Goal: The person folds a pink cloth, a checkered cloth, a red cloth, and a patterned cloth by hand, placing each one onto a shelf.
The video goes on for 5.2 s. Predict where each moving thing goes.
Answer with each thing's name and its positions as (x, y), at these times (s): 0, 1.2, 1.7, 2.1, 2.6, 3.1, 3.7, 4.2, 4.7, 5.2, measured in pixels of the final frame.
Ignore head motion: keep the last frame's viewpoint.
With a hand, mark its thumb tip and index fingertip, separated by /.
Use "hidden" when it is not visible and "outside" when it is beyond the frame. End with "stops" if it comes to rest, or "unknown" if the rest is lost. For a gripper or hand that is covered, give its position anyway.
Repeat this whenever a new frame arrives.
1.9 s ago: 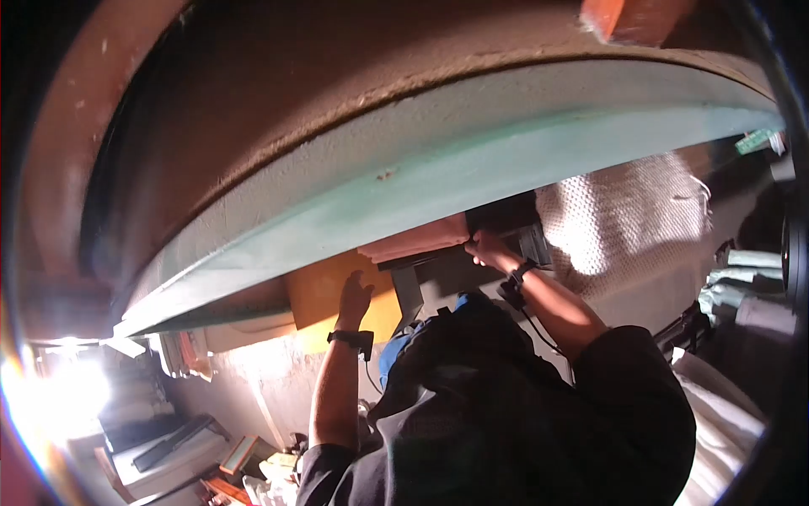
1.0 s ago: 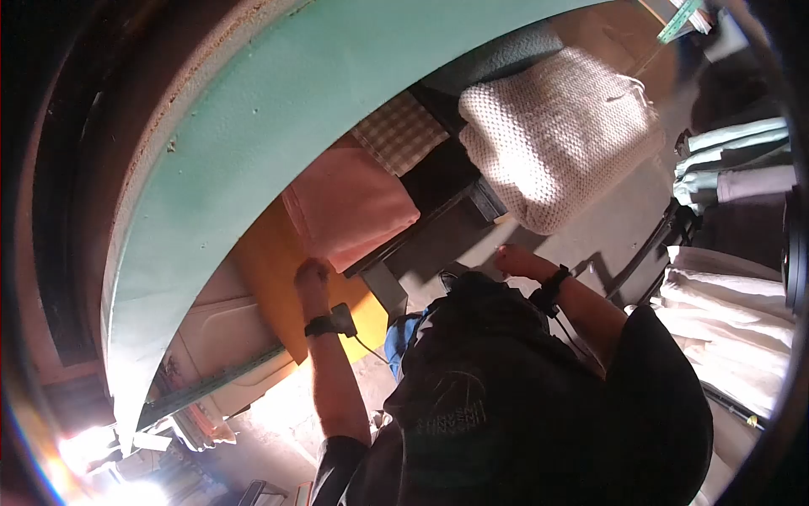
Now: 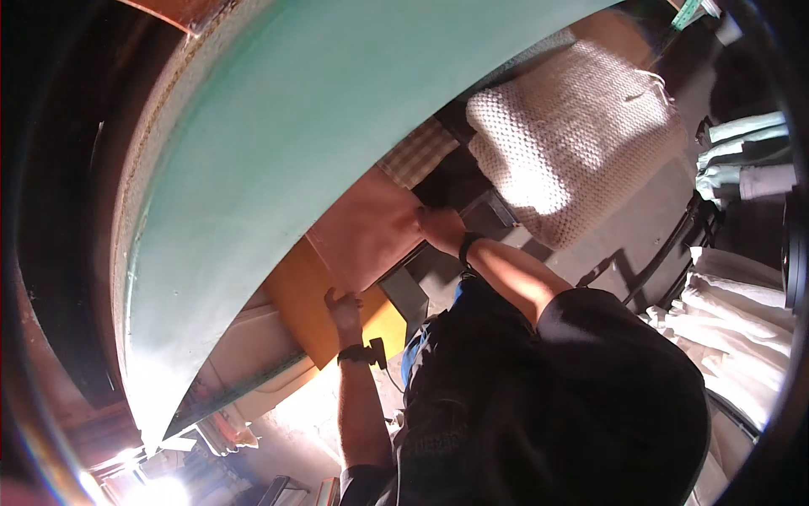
pink cloth: (364, 228) (315, 248) stops
beige checkered cloth: (418, 153) hidden hidden hidden hidden hidden (370, 179) (240, 449) (263, 469) (258, 481)
left hand: (350, 292)/(335, 285) (378, 303)/(367, 279) (387, 336)/(384, 326) (392, 368)/(388, 358) (397, 366)/(391, 358) (400, 376)/(395, 367) (383, 393)/(379, 385) (352, 400)/(350, 386) (306, 445)/(298, 426) (321, 460)/(317, 450)
right hand: (421, 220)/(424, 218) (431, 233)/(419, 218) (401, 261)/(379, 245) (384, 248)/(375, 238) (409, 267)/(388, 247) (405, 168)/(409, 149) (407, 154)/(410, 146) (303, 361)/(303, 350) (313, 385)/(295, 367) (306, 445)/(272, 447)

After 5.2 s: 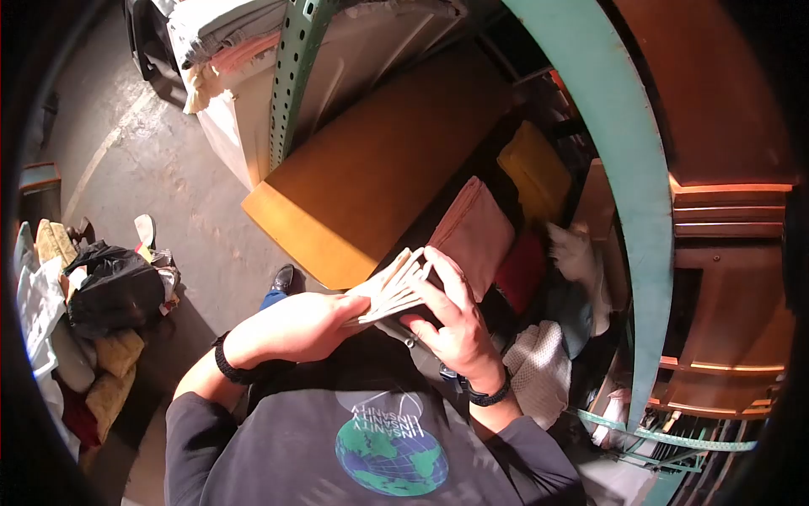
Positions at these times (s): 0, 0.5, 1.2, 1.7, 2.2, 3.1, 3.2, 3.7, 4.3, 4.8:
beige checkered cloth: (389, 290) (389, 317) (400, 260) (422, 316) (406, 333) (369, 342) (364, 338) (390, 287) (377, 273) (343, 286)
left hand: (360, 334)/(359, 316) (365, 345)/(369, 315) (267, 231)/(267, 224) (345, 285)/(354, 272) (396, 362)/(386, 334) (305, 335)/(322, 322) (300, 326)/(308, 318) (261, 286)/(270, 272) (169, 246)/(167, 238) (153, 239)/(151, 233)
right hand: (411, 319)/(415, 276) (436, 326)/(428, 313) (554, 312)/(561, 304) (438, 379)/(430, 369) (409, 431)/(402, 424) (424, 408)/(410, 399) (423, 390)/(417, 383) (483, 308)/(492, 308) (577, 294)/(577, 291) (602, 311)/(604, 300)

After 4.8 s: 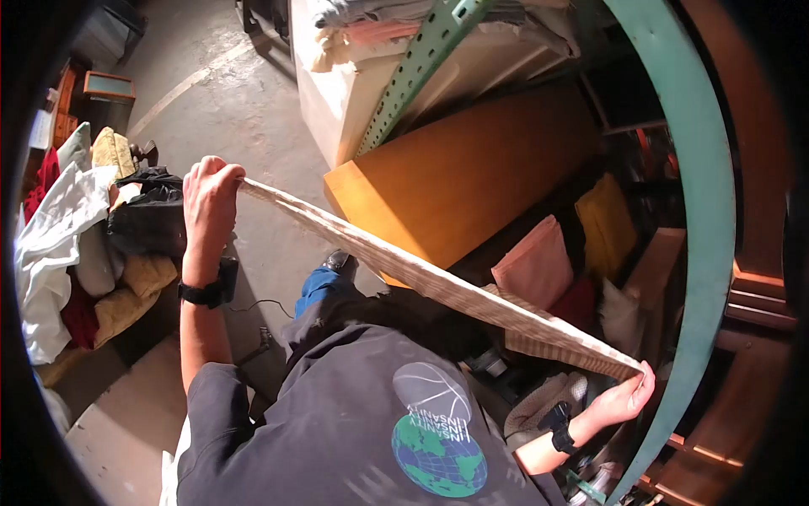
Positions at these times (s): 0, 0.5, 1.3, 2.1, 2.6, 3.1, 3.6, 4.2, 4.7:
beige checkered cloth: (436, 285) (406, 311) (460, 318) (459, 293) (461, 281) (398, 339) (447, 279) (456, 201) (392, 261)
left hand: (239, 179)/(239, 173) (224, 167)/(231, 164) (463, 311)/(490, 274) (450, 302)/(478, 247) (330, 243)/(343, 224) (260, 313)/(301, 288) (347, 220)/(365, 192) (361, 182)/(370, 175) (340, 225)/(346, 221)
right hand: (640, 373)/(646, 363) (600, 429)/(597, 432) (491, 319)/(504, 294) (507, 298)/(527, 290) (564, 342)/(583, 345) (503, 425)/(497, 411) (549, 336)/(545, 324) (515, 310)/(518, 295) (458, 320)/(457, 313)

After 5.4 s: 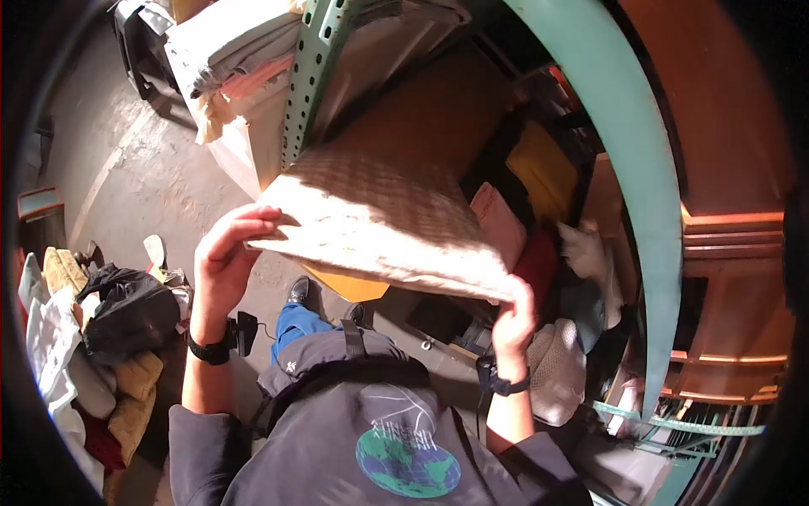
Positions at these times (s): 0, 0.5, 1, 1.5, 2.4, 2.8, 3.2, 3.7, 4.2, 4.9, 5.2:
beige checkered cloth: (379, 228) (347, 258) (357, 253) (354, 239) (347, 272) (349, 266) (348, 271) (345, 273) (354, 253) (366, 354) (365, 351)
left hand: (264, 245)/(272, 230) (282, 285)/(283, 281) (301, 218)/(296, 209) (299, 240)/(291, 232) (301, 278)/(308, 275) (300, 272)/(302, 285) (300, 291)/(300, 293) (287, 293)/(286, 294) (283, 304)/(284, 292) (336, 386)/(340, 372) (342, 383)/(346, 371)
right hand: (505, 294)/(508, 277) (402, 323)/(399, 318) (419, 262)/(417, 265) (382, 262)/(390, 258) (303, 235)/(295, 224) (313, 230)/(314, 227) (307, 226)/(311, 223) (324, 232)/(326, 223) (422, 267)/(416, 257) (441, 396)/(437, 376) (443, 377)/(438, 371)

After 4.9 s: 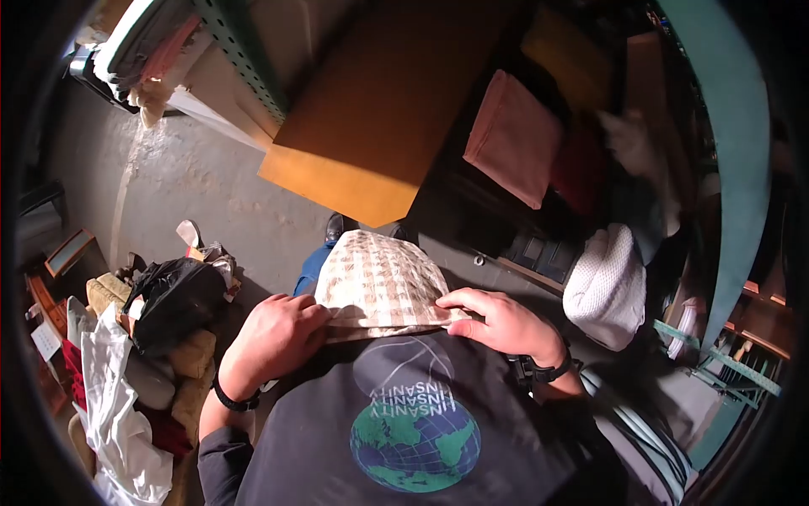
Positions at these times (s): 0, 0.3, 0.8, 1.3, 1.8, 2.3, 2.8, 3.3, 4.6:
pink cloth: (513, 138) (513, 138) (513, 138) (513, 138) (513, 138) (513, 138) (513, 138) (513, 138) (498, 198)
beige checkered cloth: (379, 286) (379, 283) (384, 283) (382, 284) (382, 232) (351, 118) (341, 139) stops
left hand: (320, 334)/(321, 318) (323, 331)/(325, 316) (317, 339)/(341, 311) (314, 338)/(336, 316) (300, 206)/(313, 197) (265, 183)/(277, 161) (315, 258)/(320, 241) (387, 254)/(386, 240) (473, 219)/(494, 193)
right hand: (448, 338)/(446, 310) (453, 311)/(447, 303) (461, 327)/(460, 318) (458, 331)/(446, 319) (444, 232)/(438, 224) (402, 182)/(398, 167) (472, 242)/(481, 229) (537, 200)/(542, 205) (549, 221)/(543, 223)

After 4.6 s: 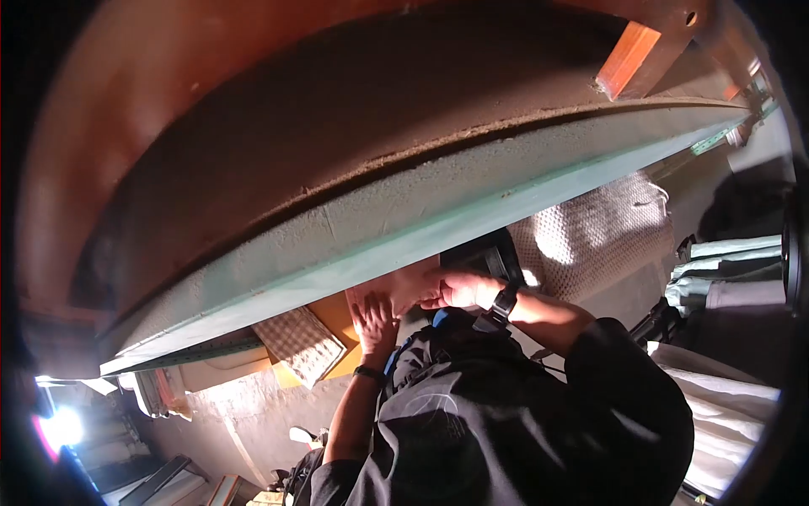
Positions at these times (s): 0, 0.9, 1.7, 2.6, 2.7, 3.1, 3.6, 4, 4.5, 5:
pink cloth: (398, 286) (421, 290) hidden (403, 296) (403, 296) (403, 303) (397, 301) (360, 295) (389, 344) (336, 328)
left hand: (394, 321)/(382, 294) (377, 288)/(378, 280) (343, 294)/(341, 291) (358, 289)/(355, 288) (356, 291)/(354, 288) (359, 307)/(359, 295) (337, 305)/(331, 293) (331, 331)/(300, 309) (403, 375)/(378, 338) (311, 361)/(307, 342)
right hand: (427, 275)/(424, 283) (458, 281)/(449, 264) (453, 264)/(450, 258) (432, 262)/(436, 262) (431, 254)/(437, 254) (432, 246)/(443, 255) (441, 240)/(433, 238) (415, 299)/(393, 279) (385, 371)/(349, 339) (374, 355)/(339, 281)

